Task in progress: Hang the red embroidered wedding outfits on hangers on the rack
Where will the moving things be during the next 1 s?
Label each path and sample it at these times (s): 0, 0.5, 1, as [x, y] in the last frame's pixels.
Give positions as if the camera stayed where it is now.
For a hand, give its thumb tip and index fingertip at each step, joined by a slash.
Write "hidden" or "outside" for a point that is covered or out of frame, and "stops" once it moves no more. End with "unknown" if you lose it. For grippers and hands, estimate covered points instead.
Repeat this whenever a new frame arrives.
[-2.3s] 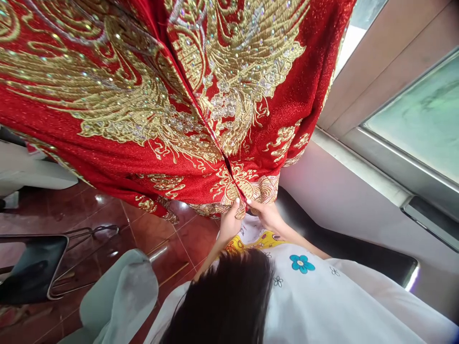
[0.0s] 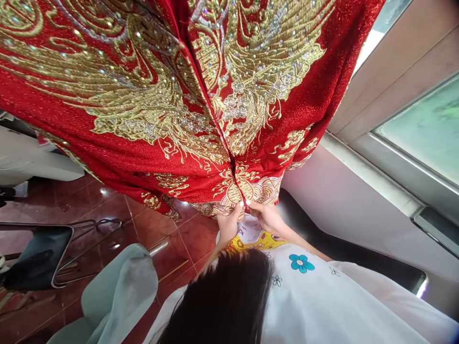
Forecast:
right hand: [247, 203]/[255, 195] [245, 203]/[256, 198] [253, 209]/[250, 215]

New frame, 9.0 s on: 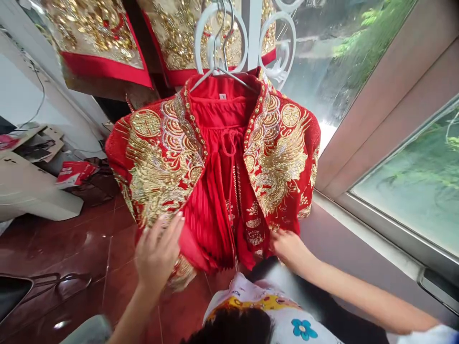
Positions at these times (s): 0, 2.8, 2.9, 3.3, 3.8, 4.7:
red jacket with gold phoenix embroidery: [258, 177] outside stops
red pleated skirt with gold motifs: [221, 191] [212, 183] [216, 184] [222, 191] [224, 196] [225, 201]
left hand: [174, 235]/[188, 217] [234, 176]/[229, 171] [237, 171]/[233, 176] [237, 246]/[238, 248] [253, 229]/[262, 225] [241, 182]/[234, 178]

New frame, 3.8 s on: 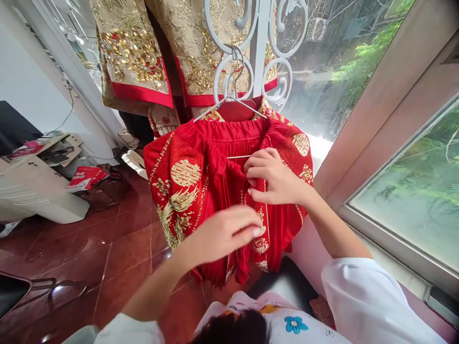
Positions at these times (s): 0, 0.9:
left hand: [254, 226]/[262, 224] [245, 188]/[239, 185]

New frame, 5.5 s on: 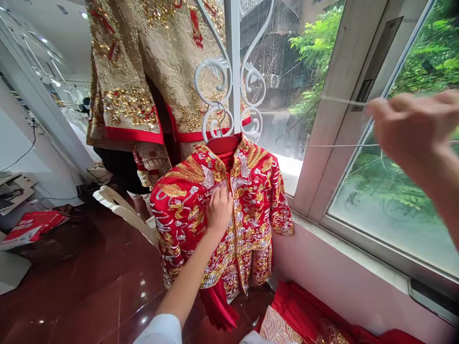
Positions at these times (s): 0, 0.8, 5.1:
white wire hanger: hidden [291, 167] [285, 176]
red jacket with gold and silver dragon pattern: [226, 212] [224, 210] [314, 313]
red skirt with silver and gold patterned panels: [229, 289] [229, 289] [219, 222]
left hand: [229, 194]/[228, 190] [224, 181]/[230, 170] unknown

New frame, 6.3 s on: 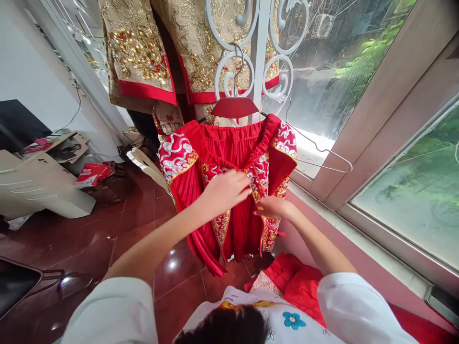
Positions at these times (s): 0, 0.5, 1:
left hand: [248, 193]/[245, 188] [234, 176]/[238, 180] [237, 176]/[241, 182]
right hand: [255, 209]/[261, 212] [239, 178]/[239, 182] [239, 182]/[240, 188]

